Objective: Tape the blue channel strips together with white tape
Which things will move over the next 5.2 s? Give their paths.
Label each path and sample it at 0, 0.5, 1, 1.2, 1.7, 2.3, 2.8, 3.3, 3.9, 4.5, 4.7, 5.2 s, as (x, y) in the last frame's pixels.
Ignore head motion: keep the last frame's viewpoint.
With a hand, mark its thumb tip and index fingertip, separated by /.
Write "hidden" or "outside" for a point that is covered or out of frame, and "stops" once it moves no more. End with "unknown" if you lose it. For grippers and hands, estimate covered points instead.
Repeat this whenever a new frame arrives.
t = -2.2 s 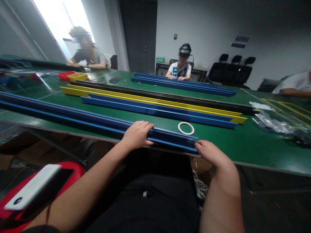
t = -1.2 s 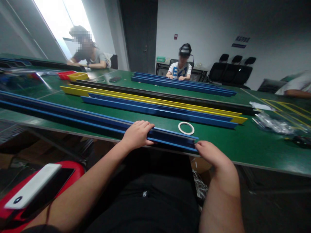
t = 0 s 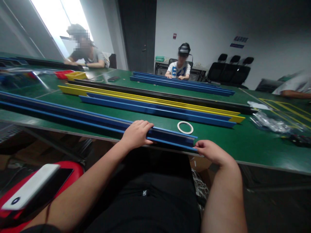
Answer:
long blue channel strip: (95, 120) (93, 120) (93, 120) (93, 120) (93, 119) (93, 120) (94, 120) (94, 119) (100, 121) (123, 127) (137, 129) (157, 136)
long white tape backing strip: hidden (194, 144) (189, 144) (184, 141) (180, 139) (193, 136) hidden hidden hidden hidden hidden hidden
left hand: (152, 142)/(154, 126) (152, 142)/(154, 126) (152, 142)/(154, 127) (152, 142)/(154, 126) (152, 142)/(154, 126) (152, 142)/(154, 126) (153, 141)/(154, 126) (154, 142)/(157, 125) (140, 138)/(140, 123) (165, 146)/(167, 130) (148, 139)/(149, 123) (170, 148)/(165, 132)
right hand: (194, 149)/(197, 152) (192, 143)/(193, 147) (192, 142)/(192, 145) (191, 137)/(191, 139) (194, 135)/(193, 136) (198, 138)/(199, 143) (183, 145)/(186, 131) (181, 146)/(184, 132) (194, 149)/(196, 136) (177, 148)/(179, 133) (189, 149)/(191, 134) (175, 132)/(176, 135)

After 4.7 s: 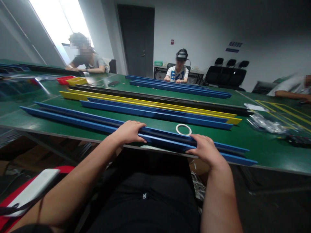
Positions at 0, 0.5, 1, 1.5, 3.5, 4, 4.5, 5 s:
long blue channel strip: (136, 132) (155, 139) (163, 140) (177, 144) (259, 65) (152, 34) (166, 134) (171, 141)
left hand: (146, 142)/(148, 127) (169, 150)/(164, 135) (144, 141)/(143, 128) (154, 147)/(158, 131) (250, 192)/(237, 119) (170, 134)/(182, 126) (157, 141)/(161, 125) (167, 150)/(169, 134)
right hand: (187, 151)/(189, 136) (173, 134)/(174, 138) (190, 134)/(191, 140) (185, 134)/(187, 140) unknown

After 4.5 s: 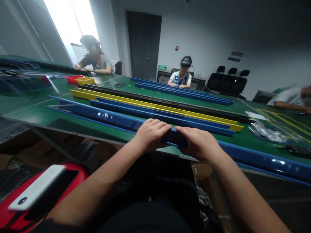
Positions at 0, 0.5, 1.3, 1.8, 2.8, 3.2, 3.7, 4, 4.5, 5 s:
long blue channel strip: (175, 137) (179, 144) (186, 147) (197, 149) (216, 153) (218, 153) (220, 154) stops
long white tape backing strip: hidden hidden hidden hidden (144, 135) (148, 132) (150, 135) (159, 133) (179, 139) (187, 141)
left hand: (167, 143)/(171, 128) (175, 153)/(177, 137) (171, 151)/(173, 135) (180, 152)/(176, 138) (170, 146)/(170, 133) (149, 129)/(149, 130) (150, 134)/(149, 135) (154, 131)/(153, 132) (176, 134)/(175, 135) (179, 149)/(176, 135)
right hand: (182, 147)/(175, 130) (188, 154)/(179, 138) (193, 157)/(193, 141) (188, 141)/(189, 142) (196, 138)/(195, 142) (201, 139)/(199, 141) (201, 140)/(199, 141) (199, 139)/(197, 139) (183, 134)/(179, 137) (194, 138)/(194, 139)

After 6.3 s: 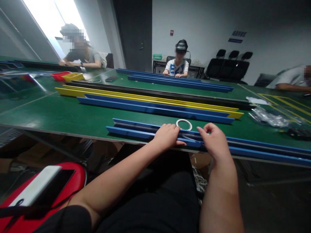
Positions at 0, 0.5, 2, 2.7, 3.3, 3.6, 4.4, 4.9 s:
long blue channel strip: (202, 142) (188, 141) (167, 137) (163, 136) (153, 135) (143, 132) (141, 132) (118, 129)
long white tape backing strip: (191, 137) (183, 133) (183, 139) (183, 139) (199, 147) (187, 143) (207, 146) (191, 142)
left hand: (186, 146)/(178, 132) (159, 142)/(157, 128) (144, 137)/(144, 123) (180, 146)/(174, 133) (166, 145)/(163, 129) (151, 140)/(151, 125) (191, 149)/(182, 135) (160, 143)/(158, 128)
right hand: (197, 129)/(202, 134) (191, 133)/(191, 136) (201, 130)/(213, 138) (190, 138)/(187, 139) (200, 127)/(208, 135) (187, 144)/(189, 145) (205, 128)/(209, 133) (195, 142)/(191, 137)

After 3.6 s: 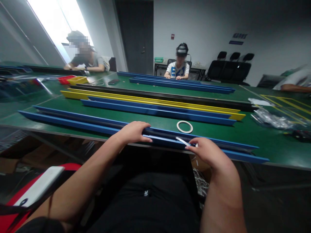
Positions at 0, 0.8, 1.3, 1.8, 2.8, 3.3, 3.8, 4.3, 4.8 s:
long blue channel strip: (143, 133) (140, 133) (118, 130) (105, 127) (108, 128) (100, 126) (108, 127) stops
long white tape backing strip: (187, 144) (206, 148) (191, 143) (207, 140) (220, 157) hidden hidden hidden hidden
left hand: (151, 141)/(151, 127) (191, 151)/(183, 137) (160, 144)/(158, 129) (162, 144)/(162, 129) (166, 129)/(166, 126) (162, 140)/(157, 130) stops
right hand: (187, 145)/(189, 146) (205, 129)/(209, 134) (195, 143)/(191, 139) (197, 135)/(206, 141) (213, 135)/(220, 143) (190, 133)/(191, 134) (172, 138)/(169, 137) stops

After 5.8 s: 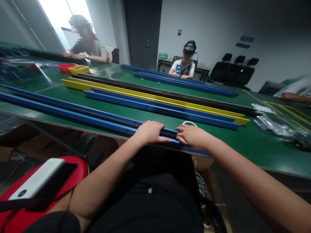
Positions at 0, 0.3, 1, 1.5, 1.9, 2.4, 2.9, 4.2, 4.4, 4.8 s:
long blue channel strip: (109, 122) (107, 121) (110, 121) (118, 125) (119, 126) (107, 123) stops
short white tape backing strip: hidden hidden (199, 140) (212, 144) (226, 137) hidden hidden (219, 146) (229, 136) (222, 139)
left hand: (171, 141)/(162, 131) (171, 142)/(163, 130) (171, 141)/(164, 129) (199, 154)/(194, 138) (192, 154)/(189, 137) (178, 148)/(176, 132) stops
right hand: (178, 139)/(180, 140) (186, 140)/(183, 142) (201, 134)/(199, 138) (223, 129)/(219, 138) (222, 134)/(222, 133) (203, 146)/(205, 150) (225, 132)/(226, 144) (228, 137)/(228, 136) (229, 136)/(231, 138) (234, 136)/(235, 130)

